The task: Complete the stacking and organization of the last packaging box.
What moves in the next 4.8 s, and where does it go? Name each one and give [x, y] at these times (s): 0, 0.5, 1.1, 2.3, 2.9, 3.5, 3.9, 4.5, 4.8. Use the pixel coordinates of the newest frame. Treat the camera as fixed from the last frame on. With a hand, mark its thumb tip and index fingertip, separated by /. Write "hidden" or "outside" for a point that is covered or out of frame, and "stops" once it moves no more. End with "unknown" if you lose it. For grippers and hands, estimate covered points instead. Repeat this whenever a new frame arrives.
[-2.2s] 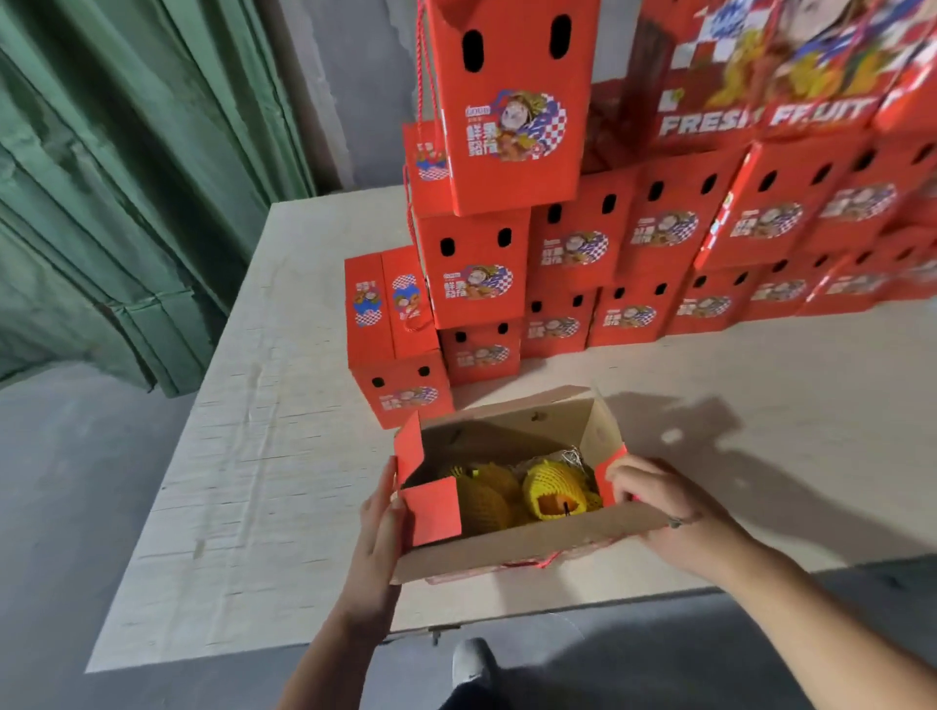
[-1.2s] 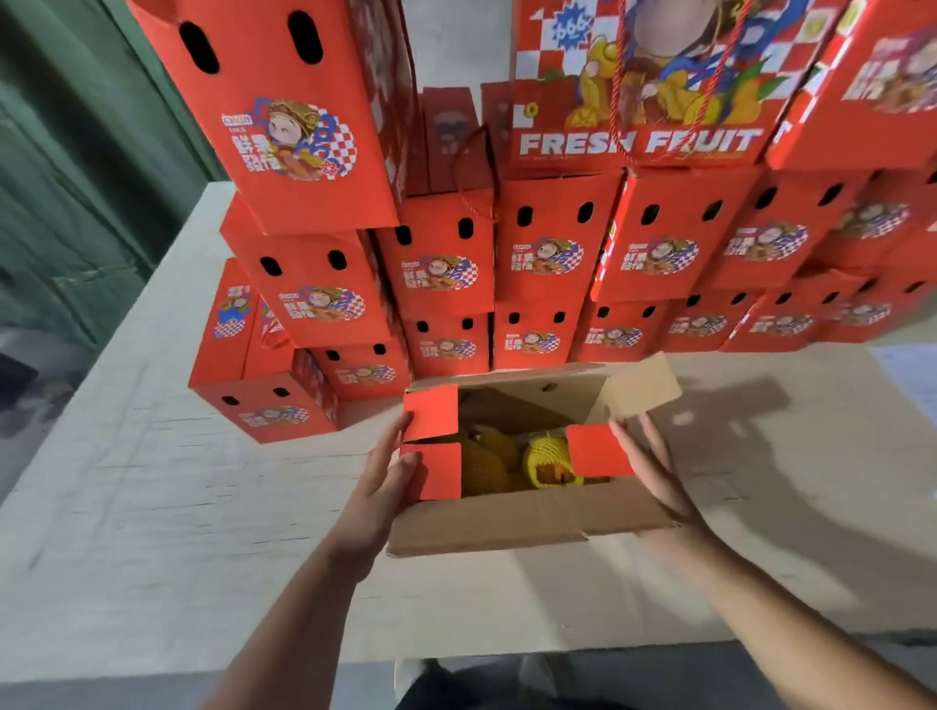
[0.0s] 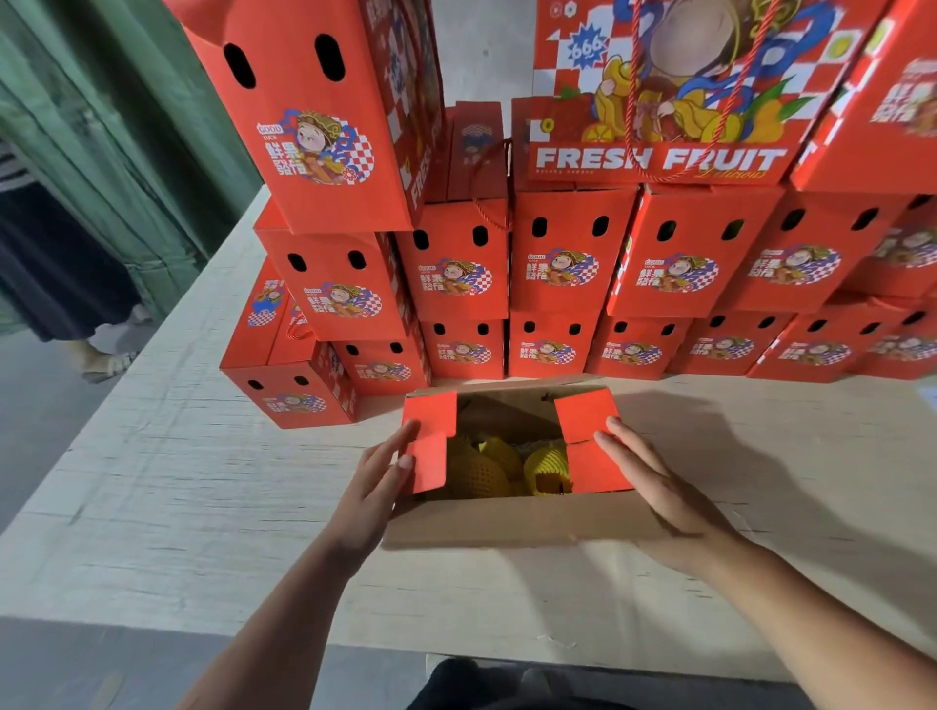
red fruit gift box with rope handles: [515, 468] [515, 460] [506, 452] [501, 461] [506, 472] [497, 477] stops
left hand: [406, 452]/[414, 420] [392, 421]/[413, 412] [432, 428]/[411, 391] [432, 433]/[378, 392] [443, 457]/[433, 427] [437, 439]/[419, 415] [452, 421]/[431, 393] [456, 437]/[456, 378] [468, 428]/[468, 390]
right hand: [601, 520]/[596, 431] [603, 457]/[638, 410] [592, 380]/[589, 369] [597, 361]/[603, 375] [598, 402]/[592, 378] [559, 448]/[559, 408] [562, 451]/[555, 410] [566, 439]/[559, 415] [558, 447]/[565, 420]

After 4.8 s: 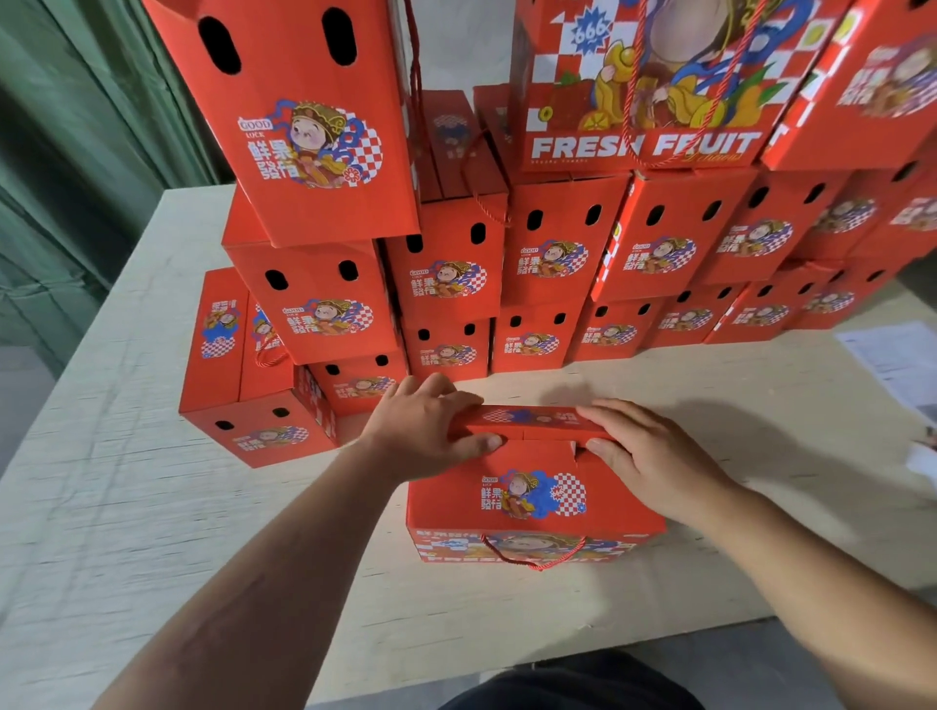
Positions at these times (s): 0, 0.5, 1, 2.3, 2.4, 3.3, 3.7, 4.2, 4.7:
left hand: [498, 437]/[478, 396] [497, 431]/[480, 398] [498, 442]/[475, 394] [518, 494]/[490, 451] [524, 492]/[491, 434] [528, 485]/[503, 438] [530, 491]/[504, 461] [514, 485]/[482, 469] [552, 530]/[512, 471]
right hand: [592, 440]/[584, 411] [528, 549]/[561, 449] [530, 537]/[556, 461] [616, 388]/[640, 339] [611, 387]/[638, 368] [597, 409]/[600, 412] [593, 447]/[570, 394] [590, 457]/[569, 404] [594, 462]/[580, 414]

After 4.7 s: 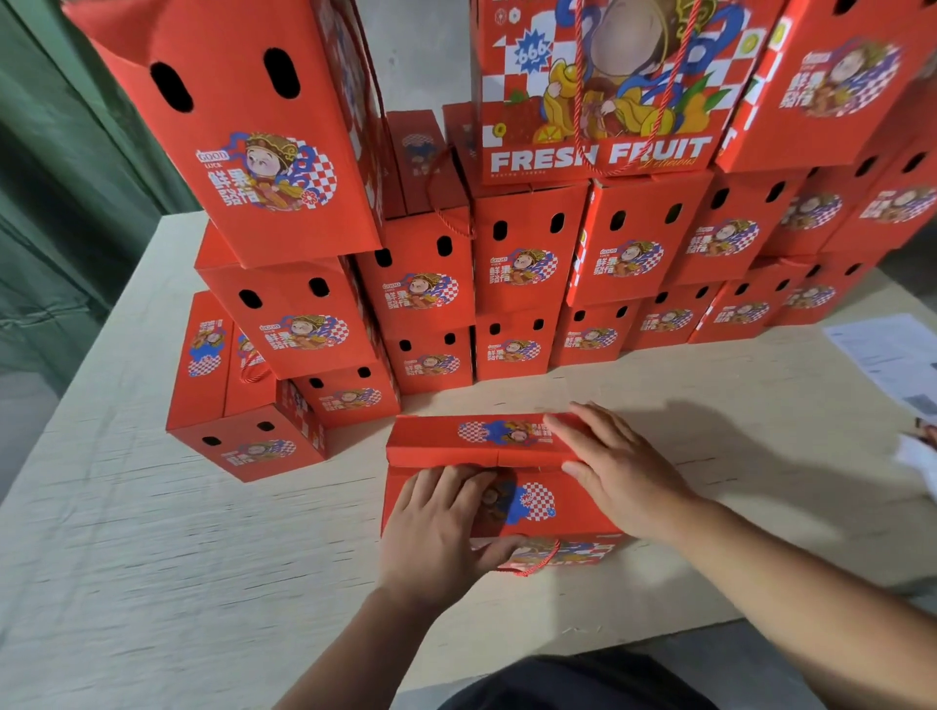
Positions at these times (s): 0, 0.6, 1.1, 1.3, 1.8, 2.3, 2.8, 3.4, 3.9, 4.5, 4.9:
red fruit gift box with rope handles: [508, 490] [510, 486] [533, 479] [537, 474] [524, 477] [530, 476] [527, 477] [531, 476] [535, 475] [523, 474] [440, 473]
left hand: [523, 532]/[486, 475] [531, 527]/[492, 457] [538, 499]/[502, 459] [497, 446]/[461, 400] [502, 449]/[465, 397] [550, 443]/[491, 407] [547, 438]/[503, 397] [547, 431]/[504, 395] [479, 438]/[418, 402] [442, 455]/[441, 456] [329, 478]/[336, 475]
right hand: [568, 464]/[553, 417] [570, 444]/[551, 400] [589, 441]/[572, 389] [589, 438]/[571, 385] [570, 476]/[571, 439] [562, 535]/[567, 461] [557, 518]/[557, 446] [580, 474]/[572, 458] [578, 487]/[583, 413] [580, 415]/[606, 369] [493, 401]/[508, 359]

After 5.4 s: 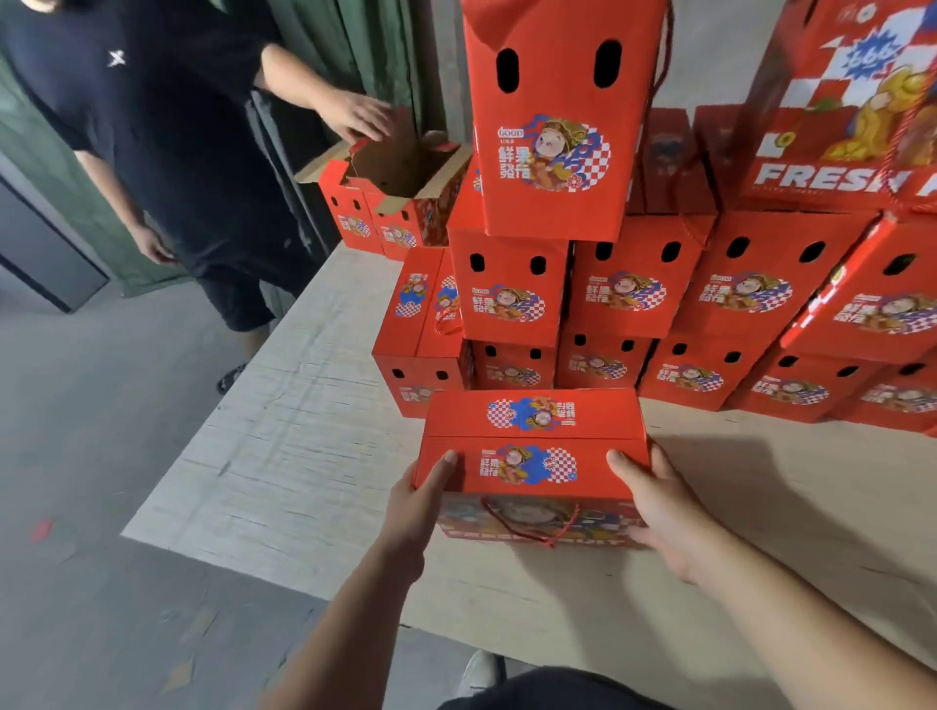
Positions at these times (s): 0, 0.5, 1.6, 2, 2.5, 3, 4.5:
red fruit gift box with rope handles: [534, 463] [463, 437] [463, 422] stops
red fruit gift box with rope handles: [419, 205] [419, 205] [419, 205] [419, 205] [419, 205] [409, 192] [284, 423]
left hand: [458, 449]/[458, 456] [367, 428]/[376, 415] [367, 434]/[373, 412] [358, 374]/[366, 359] [371, 278]/[380, 266] [399, 225]/[410, 199] [329, 525]/[333, 475]
right hand: [607, 450]/[620, 436] [524, 434]/[539, 419] [402, 433]/[413, 388] [376, 351]/[393, 324] [387, 307]/[414, 276] [388, 303]/[412, 272] [320, 446]/[335, 449]

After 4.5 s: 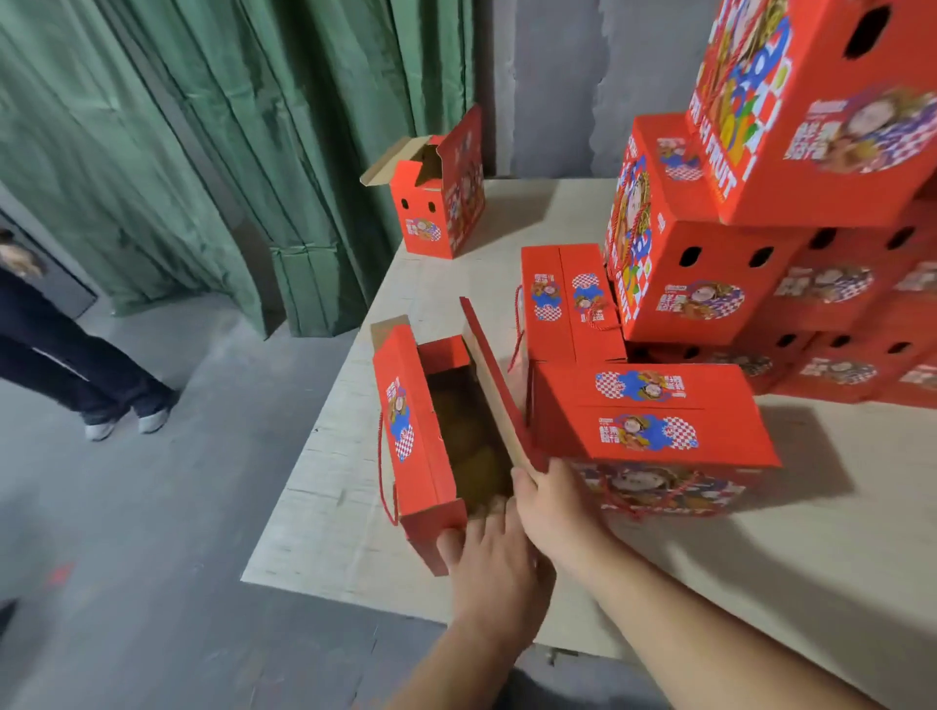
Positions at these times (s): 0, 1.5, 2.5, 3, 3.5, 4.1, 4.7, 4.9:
red fruit gift box with rope handles: [447, 444] [806, 582] [888, 584] [898, 607] [881, 595] [886, 586] [872, 582] [897, 597]
left hand: [546, 557]/[533, 499] [727, 562]/[721, 541] [935, 586]/[805, 516] [851, 602]/[809, 527] [853, 615]/[816, 542] [909, 588]/[842, 541] outside/[858, 564] outside/[870, 564]
right hand: [513, 468]/[519, 469] outside outside outside outside outside outside outside

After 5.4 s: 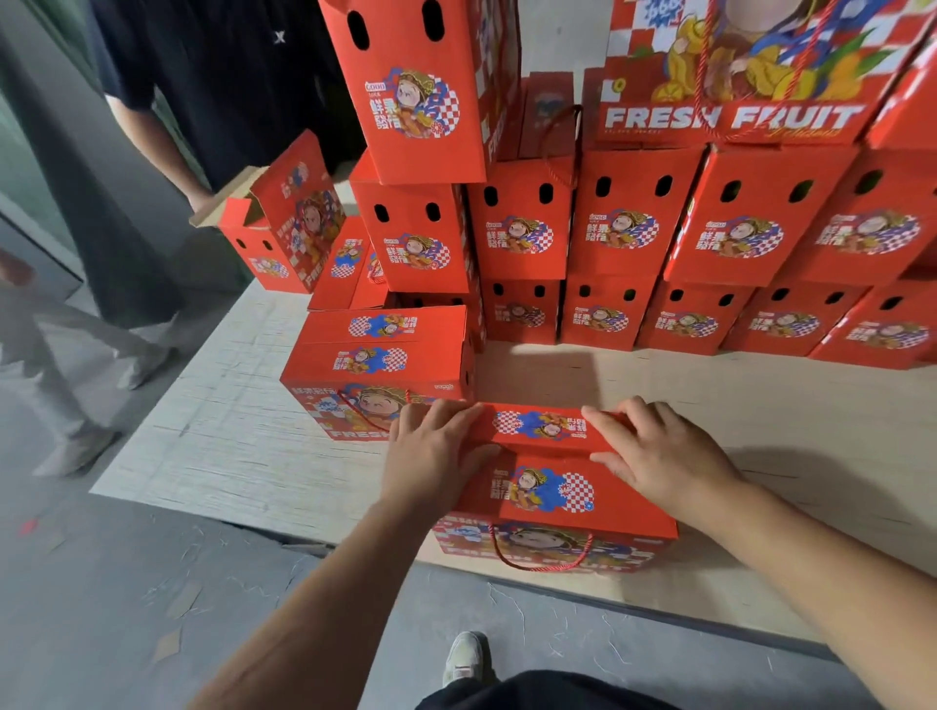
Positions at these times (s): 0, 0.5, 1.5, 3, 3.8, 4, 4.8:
red fruit gift box with rope handles: [550, 485] [549, 487] [545, 488] [648, 440] [648, 444] [650, 448] [633, 404]
left hand: [495, 443]/[477, 403] [507, 452]/[491, 390] [507, 443]/[489, 392] [599, 346]/[581, 335] [599, 280]/[615, 268] [604, 283]/[623, 268] [631, 322]/[650, 300]
right hand: [598, 455]/[601, 410] [583, 463]/[581, 400] [581, 457]/[593, 399] [643, 425]/[638, 418] [646, 400]/[647, 400] [646, 384]/[660, 382] [546, 376]/[537, 351]

